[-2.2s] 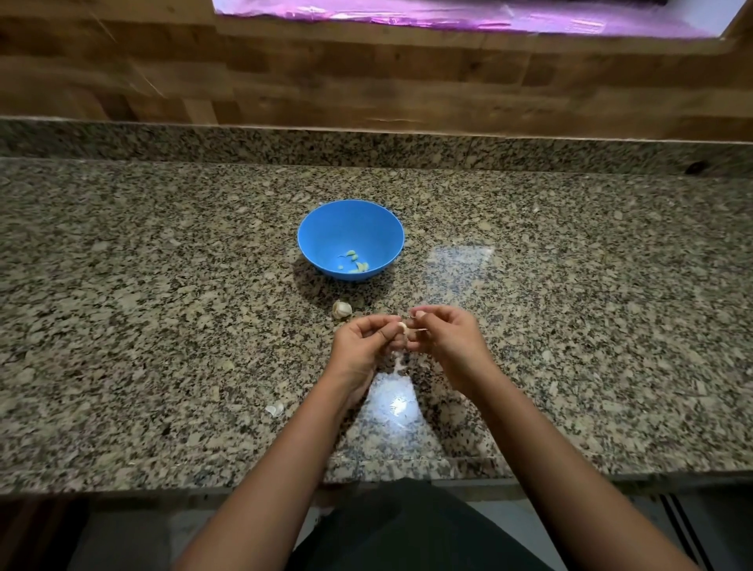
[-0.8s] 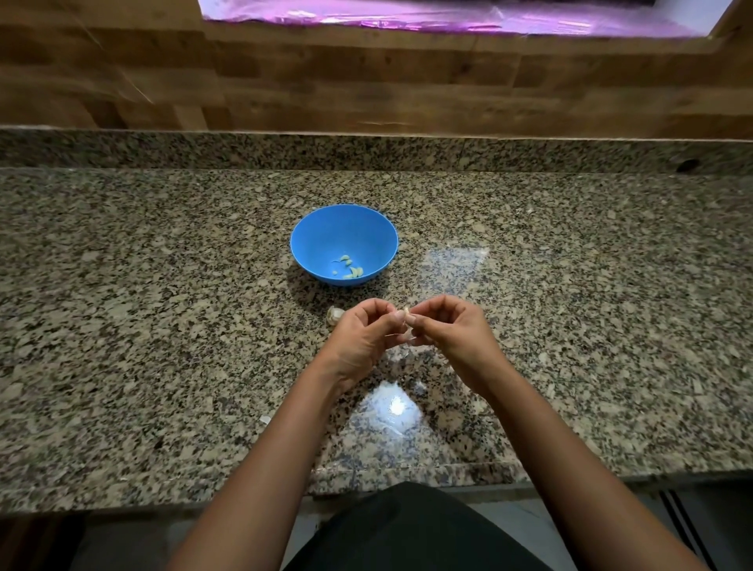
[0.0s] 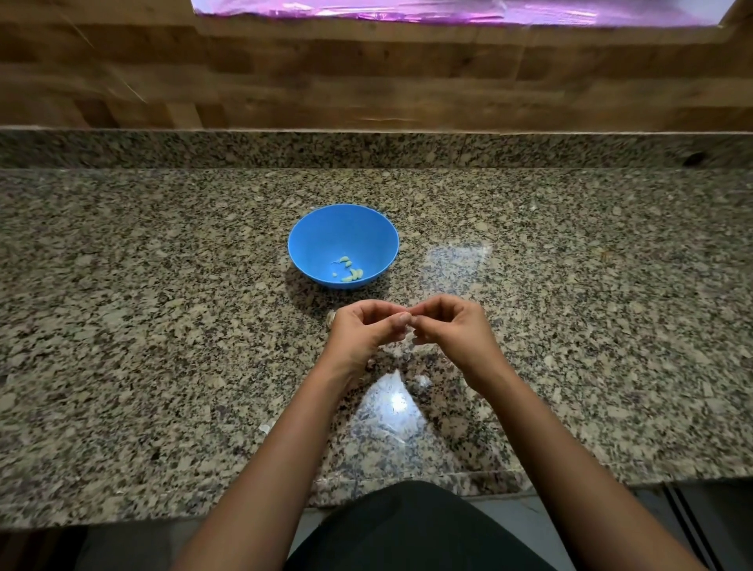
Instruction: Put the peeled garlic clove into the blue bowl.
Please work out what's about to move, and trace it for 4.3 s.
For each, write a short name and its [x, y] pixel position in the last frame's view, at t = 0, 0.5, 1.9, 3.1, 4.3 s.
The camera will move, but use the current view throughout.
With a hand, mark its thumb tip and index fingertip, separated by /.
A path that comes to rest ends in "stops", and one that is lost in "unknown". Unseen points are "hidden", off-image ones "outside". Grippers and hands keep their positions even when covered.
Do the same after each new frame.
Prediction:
small garlic clove: [409, 317] [402, 311] [411, 317] [387, 309] [402, 312]
left hand: [410, 317]/[409, 313] [401, 312]/[391, 302] [410, 323]/[402, 312] [382, 307]/[389, 301] [404, 318]/[405, 312]
right hand: [408, 318]/[410, 319] [404, 311]/[405, 304] [410, 318]/[410, 324] [415, 336]/[419, 333] [401, 316]/[402, 322]

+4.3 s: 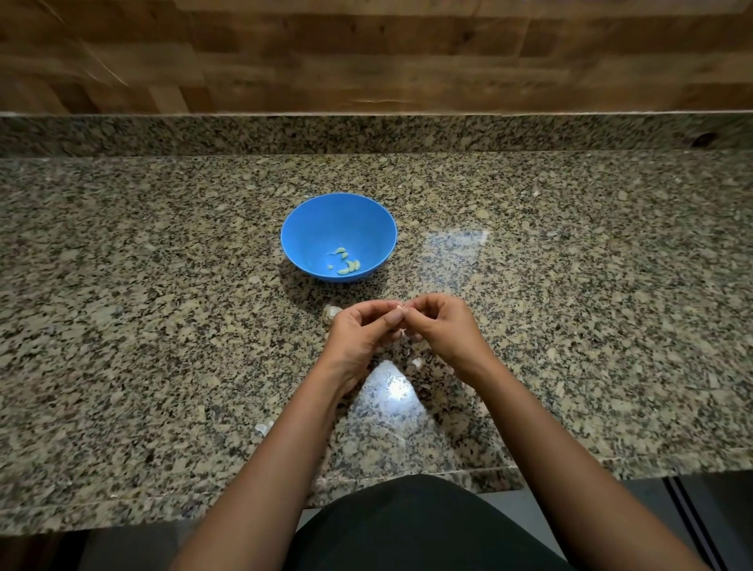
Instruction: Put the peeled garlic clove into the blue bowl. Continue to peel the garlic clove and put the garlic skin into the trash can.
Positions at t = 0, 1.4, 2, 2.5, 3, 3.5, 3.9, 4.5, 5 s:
small garlic clove: [401, 306] [423, 296] hidden hidden hidden hidden hidden hidden hidden
garlic skin scraps: [407, 337] [392, 324] [382, 339] [372, 386] outside outside outside hidden hidden
left hand: [403, 312]/[404, 307] [393, 326]/[395, 319] [376, 334]/[380, 325] [365, 379]/[373, 368] outside outside outside outside outside
right hand: [400, 310]/[401, 317] [424, 296]/[418, 295] [384, 338]/[398, 301] [401, 399]/[391, 389] outside outside outside outside [5, 428]/outside

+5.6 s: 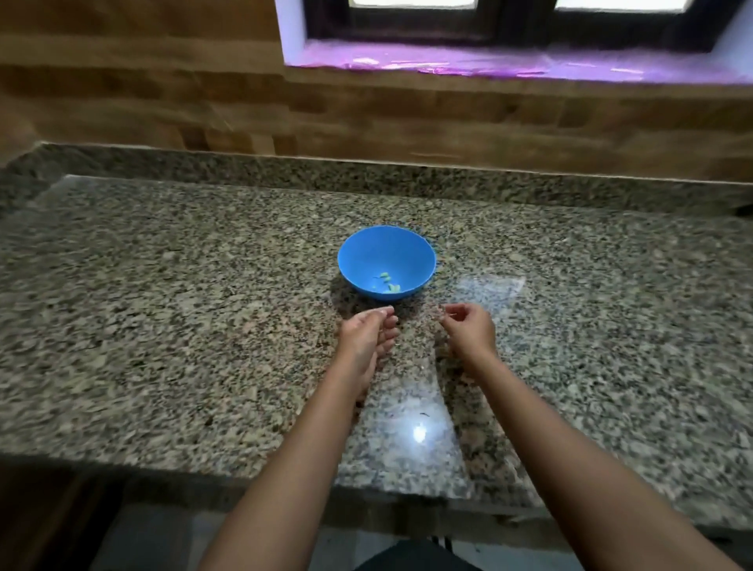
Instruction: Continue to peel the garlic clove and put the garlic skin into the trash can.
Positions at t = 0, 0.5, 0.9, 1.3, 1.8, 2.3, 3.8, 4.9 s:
garlic bulb: [371, 326] [372, 326] [372, 326] [388, 319] [394, 307] [397, 305] [391, 319] [369, 331]
small garlic clove: hidden [423, 280] [415, 282] [373, 286] stops
left hand: [387, 312]/[394, 311] [370, 307]/[378, 305] [386, 337]/[376, 314] [395, 326]/[386, 314] [395, 313]/[395, 302] [397, 310]/[400, 297] [395, 320]/[397, 310] [383, 340]/[375, 316]
right hand: [439, 315]/[442, 313] [423, 275]/[422, 274] [413, 279]/[407, 273] [393, 321]/[386, 310] [392, 309]/[389, 305] [406, 309]/[398, 304] [389, 316]/[388, 312] [414, 354]/[412, 356]

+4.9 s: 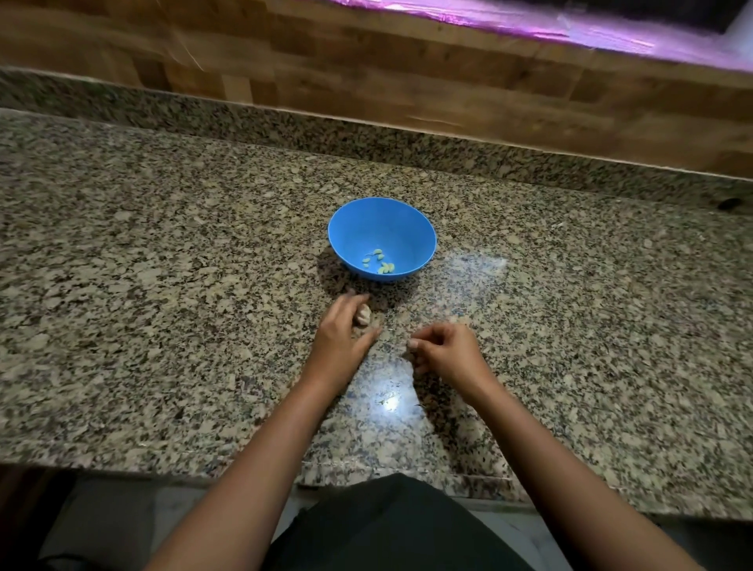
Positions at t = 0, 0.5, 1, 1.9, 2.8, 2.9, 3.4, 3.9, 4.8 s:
garlic clove: [413, 344] [410, 353] [410, 341] [412, 323] [427, 340] [428, 340] [419, 342] [414, 336] [411, 328]
left hand: [378, 325]/[369, 298] [403, 372]/[394, 328] [405, 332]/[404, 348] [413, 307]/[416, 329] [423, 341]/[431, 332] [420, 341]/[429, 332] [417, 342]/[424, 334] [412, 338]/[412, 326] [407, 326]/[410, 318]
right hand: [411, 341]/[409, 343] [412, 353]/[409, 354] [410, 346]/[404, 347] [413, 324]/[410, 344] [422, 341]/[419, 351] [422, 342]/[418, 351] [411, 343]/[421, 353] [416, 341]/[408, 345] [420, 336]/[419, 347]

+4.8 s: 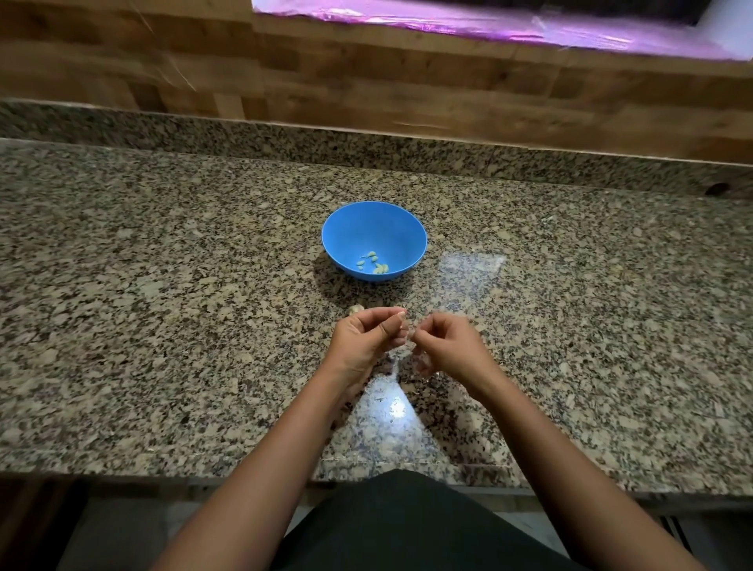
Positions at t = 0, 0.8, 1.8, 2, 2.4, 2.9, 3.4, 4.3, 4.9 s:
left hand: [401, 322]/[404, 314] [401, 320]/[407, 314] [409, 317]/[411, 316] [406, 319]/[410, 315] [416, 320]/[416, 315] [407, 313]/[407, 311] [410, 318]/[410, 315] [408, 333]/[414, 319] [398, 328]/[406, 322]
right hand: [414, 331]/[414, 342] [406, 321]/[409, 321] [412, 326]/[411, 317] [417, 324]/[416, 316] [415, 318]/[416, 313] [410, 318]/[412, 311] [410, 326]/[413, 313] [413, 332]/[414, 324] [422, 328]/[417, 327]

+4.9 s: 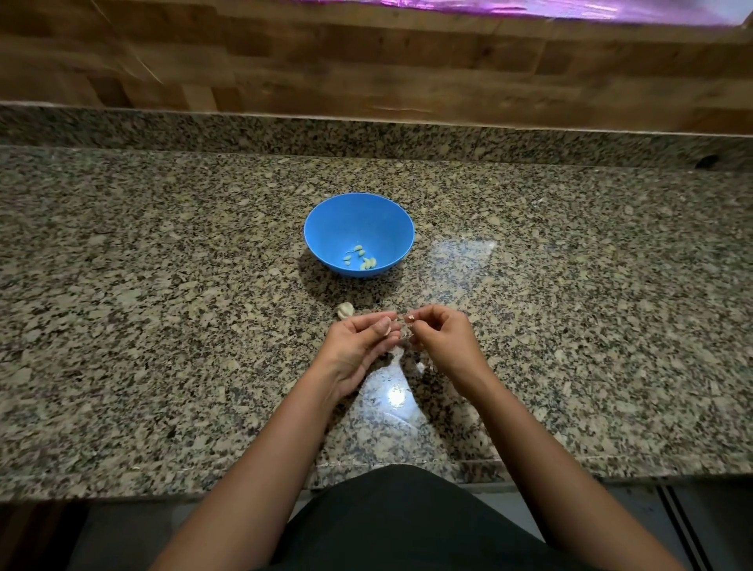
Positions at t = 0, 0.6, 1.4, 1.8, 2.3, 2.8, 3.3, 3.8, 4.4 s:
garlic clove: [389, 326] [393, 328] [395, 321] [398, 319] [395, 319] [397, 319] [391, 312] [391, 315] [404, 315]
left hand: [389, 324]/[397, 318] [391, 332]/[391, 317] [396, 321]/[396, 310] [395, 319]/[394, 310] [392, 318]/[393, 313] [396, 319]/[407, 315] [388, 309]/[395, 305] [388, 315]/[390, 308] [397, 327]/[396, 314]
right hand: [413, 323]/[407, 323] [394, 329]/[393, 325] [397, 322]/[395, 323] [398, 321]/[399, 322] [394, 322]/[398, 318] [403, 320]/[399, 324] [402, 325]/[400, 326] [393, 322]/[396, 315] [403, 318]/[405, 314]

